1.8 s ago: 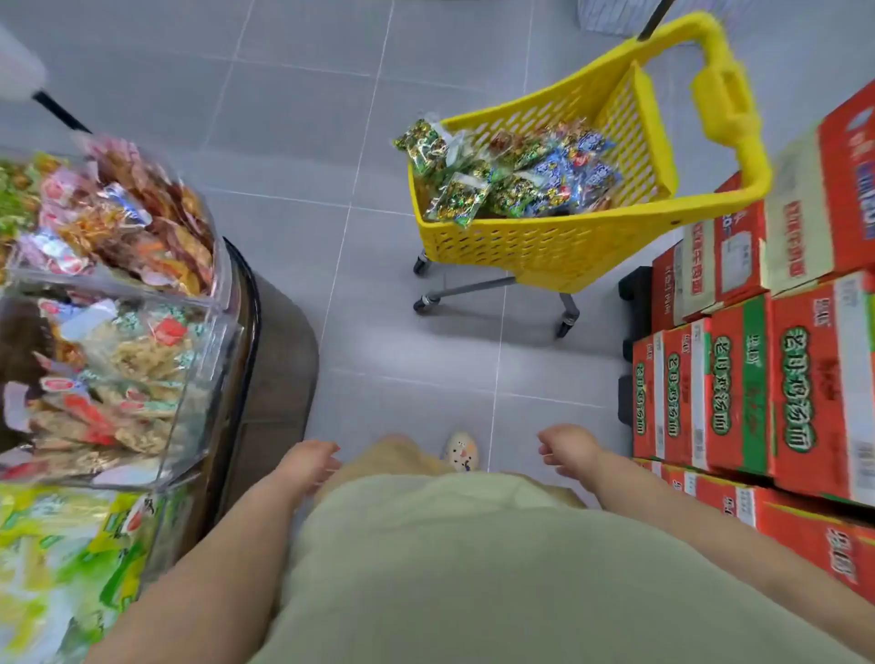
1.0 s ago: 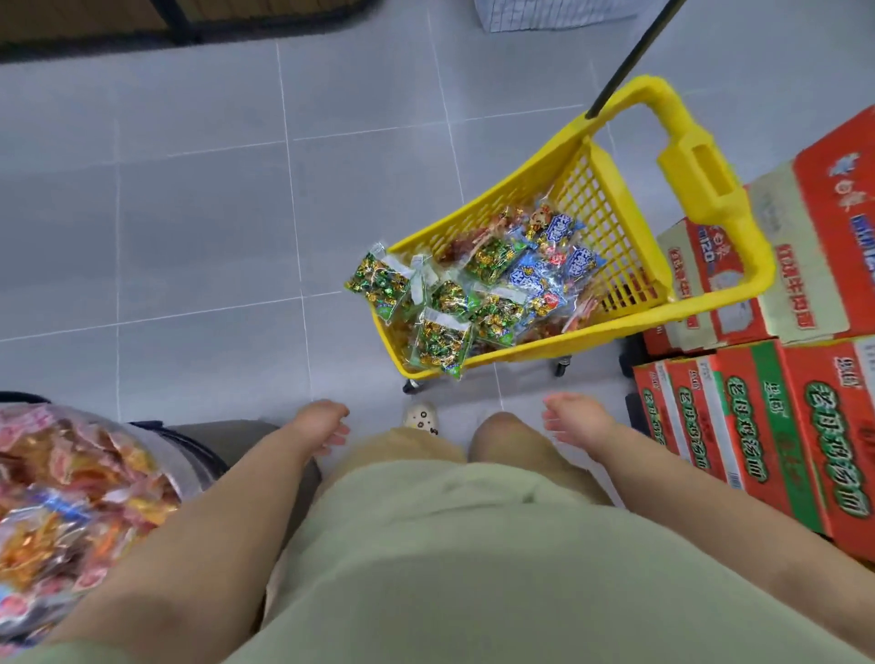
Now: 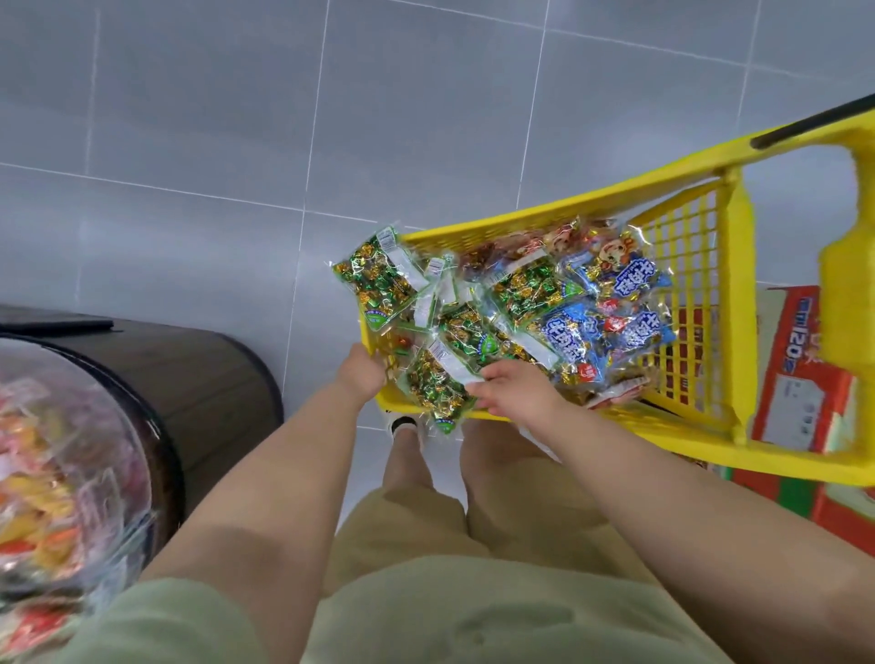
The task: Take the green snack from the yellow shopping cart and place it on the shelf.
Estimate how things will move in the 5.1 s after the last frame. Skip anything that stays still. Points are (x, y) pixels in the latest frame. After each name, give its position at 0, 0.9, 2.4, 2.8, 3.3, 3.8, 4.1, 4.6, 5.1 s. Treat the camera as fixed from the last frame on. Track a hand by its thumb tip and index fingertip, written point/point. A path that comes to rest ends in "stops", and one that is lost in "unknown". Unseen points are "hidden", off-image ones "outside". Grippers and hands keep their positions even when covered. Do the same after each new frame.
green beef cube snack packet: (442, 382) (337, 375) hidden hidden hidden hidden hidden hidden hidden
green beef cube snack packet: (381, 274) (373, 271) (305, 386) (280, 386) outside outside outside outside outside
green beef cube snack packet: (466, 331) hidden (406, 296) (397, 303) hidden outside outside outside outside
left hand: (376, 351)/(368, 360) (311, 372)/(325, 359) (287, 365)/(302, 362) (263, 362)/(280, 361) outside outside outside outside unknown
right hand: (465, 388)/(476, 377) (380, 262)/(407, 238) (419, 299)/(442, 297) (428, 298)/(441, 265) (18, 640)/outside outside outside outside outside

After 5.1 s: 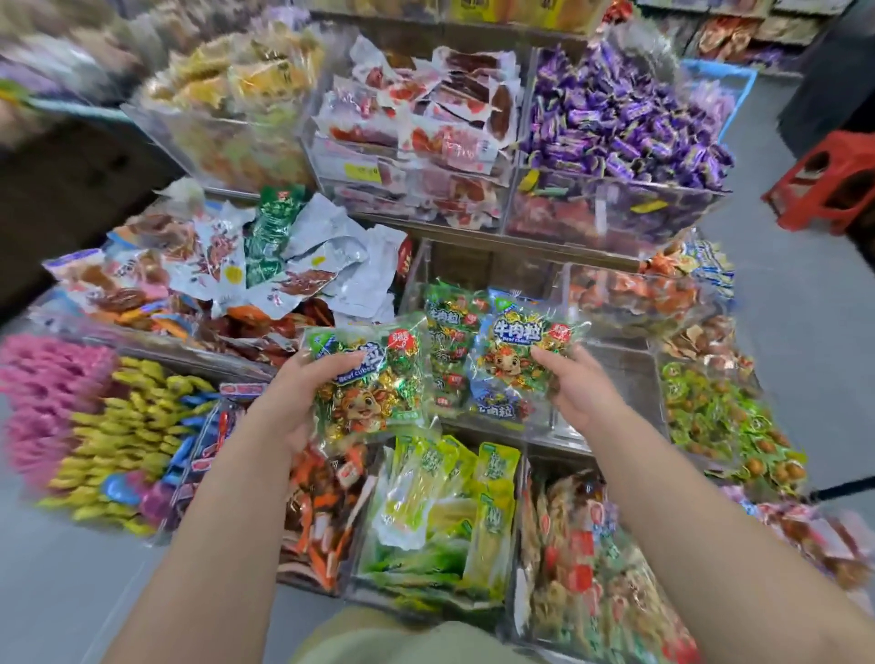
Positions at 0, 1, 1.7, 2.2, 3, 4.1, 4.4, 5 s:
green beef cube snack packet: hidden hidden hidden (353, 314) (380, 307) (422, 280) (454, 288) (444, 290)
green beef cube snack packet: (366, 382) (373, 290) (393, 307) (466, 264) (457, 271) stops
green beef cube snack packet: (520, 346) (454, 256) (463, 246) stops
left hand: (363, 356)/(345, 344) (374, 264)/(369, 271) (398, 262)/(374, 279) (345, 269)/(320, 281) (369, 267)/(356, 281) (419, 273)/(415, 255) (414, 303)/(389, 257) (413, 320)/(389, 255)
right hand: (524, 351)/(548, 344) (469, 260)/(483, 262) (414, 306)/(420, 311) (473, 281)/(487, 273) (499, 283)/(504, 291) (454, 297)/(459, 297) (476, 307)/(489, 289) (457, 287)/(494, 278)

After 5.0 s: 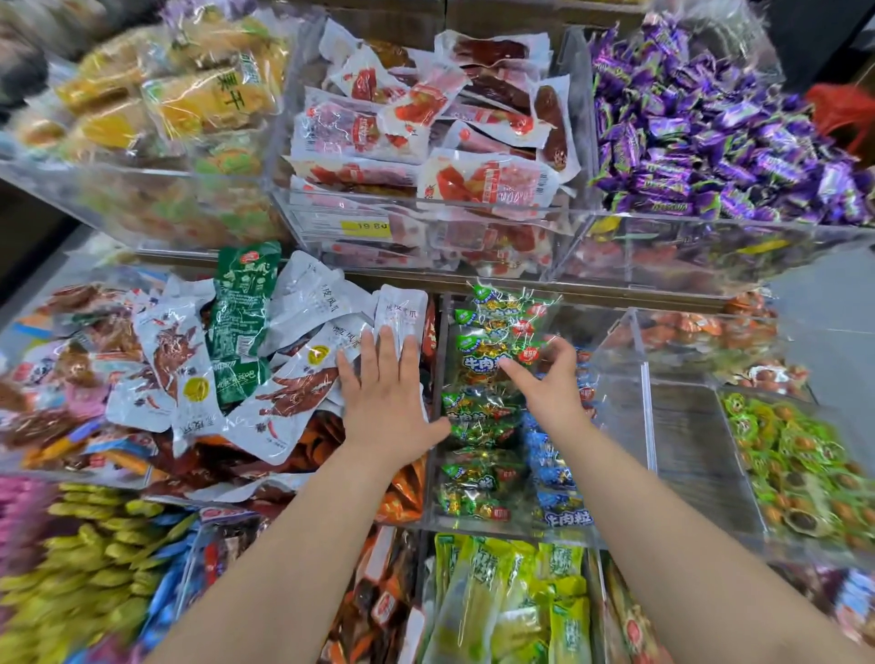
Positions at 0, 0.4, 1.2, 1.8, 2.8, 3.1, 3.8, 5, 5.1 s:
green beef cube snack packet: (489, 372) (489, 378) (496, 389) stops
left hand: (448, 410)/(406, 326) (447, 411)/(406, 327) outside outside outside outside outside outside outside
right hand: (499, 357)/(540, 336) (499, 355)/(553, 336) outside outside outside outside outside outside outside

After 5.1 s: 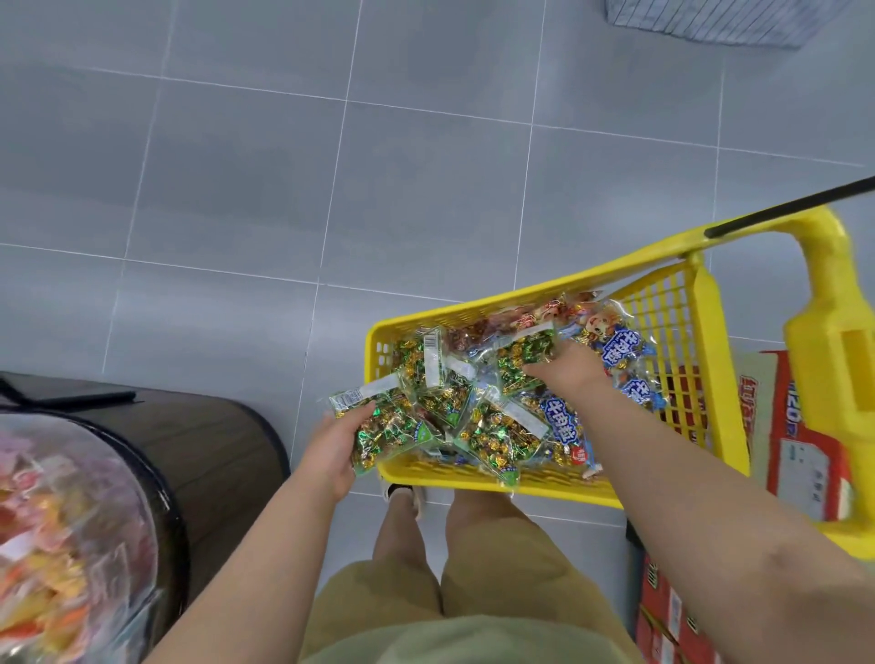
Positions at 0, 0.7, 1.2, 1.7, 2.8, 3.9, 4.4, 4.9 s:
green beef cube snack packet: (525, 357) (340, 428) (362, 440) (330, 437) outside outside outside outside
green beef cube snack packet: (503, 434) (503, 434) (496, 433) (502, 425) outside outside outside outside
left hand: (378, 408)/(371, 408) (296, 385)/(366, 405) (360, 432)/(369, 425) (329, 433)/(337, 422) outside outside outside unknown
right hand: (521, 365)/(550, 355) (394, 448)/(355, 437) (489, 442)/(515, 389) (494, 435)/(530, 403) outside outside outside outside

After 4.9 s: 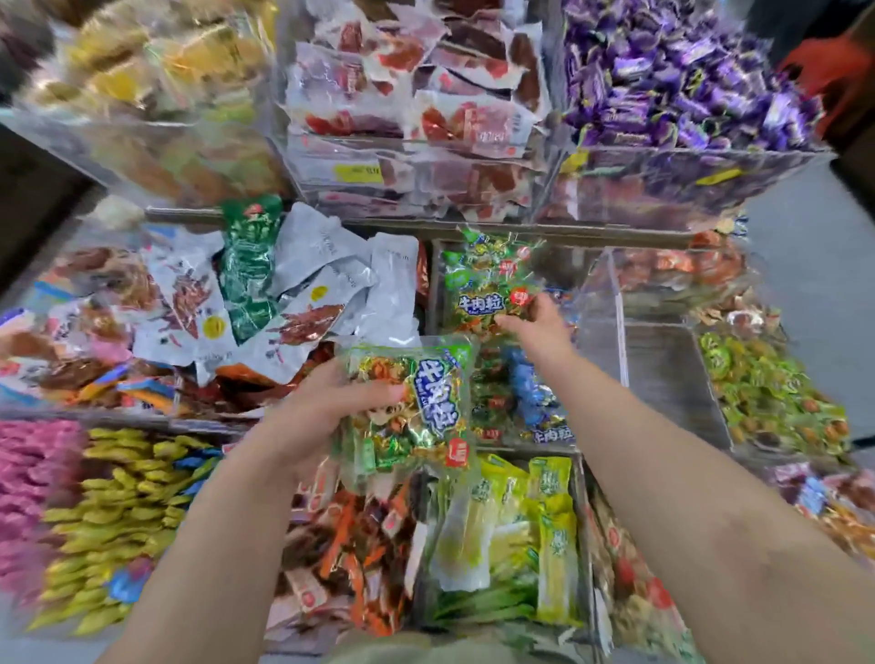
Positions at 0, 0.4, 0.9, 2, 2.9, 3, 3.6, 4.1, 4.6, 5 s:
green beef cube snack packet: hidden hidden hidden (372, 360) (483, 374) (481, 374) (504, 365) (481, 369) (480, 367) (480, 376)
green beef cube snack packet: (406, 407) (389, 358) (443, 370) (482, 343) (479, 334) stops
left hand: (411, 411)/(410, 377) (382, 337)/(376, 319) (456, 351)/(428, 330) (354, 316)/(311, 310) (469, 320)/(459, 339) (466, 333)/(461, 351) (442, 357)/(391, 289) (440, 360)/(393, 289) (444, 380)/(392, 290) (443, 380)/(392, 290)
right hand: (493, 317)/(512, 296) (480, 336)/(533, 304) (458, 382)/(466, 361) (474, 334)/(534, 305) (529, 352)/(527, 322) (530, 375)/(531, 313) (508, 372)/(521, 358) (483, 392)/(524, 350) (471, 368)/(542, 315) (492, 324)/(536, 300)

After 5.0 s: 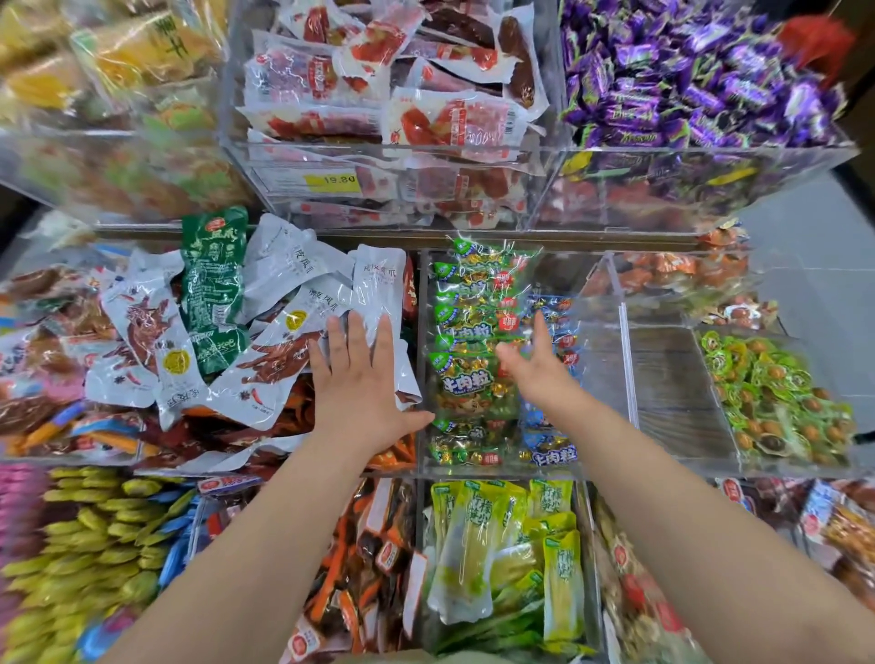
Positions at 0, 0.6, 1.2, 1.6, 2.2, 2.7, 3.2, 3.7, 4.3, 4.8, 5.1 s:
left hand: (437, 406)/(376, 309) (437, 404)/(376, 310) (465, 425)/(454, 400) outside outside outside outside outside outside outside outside
right hand: (487, 342)/(534, 311) (511, 260)/(503, 274) (618, 469)/(617, 466) outside outside outside outside outside outside outside outside

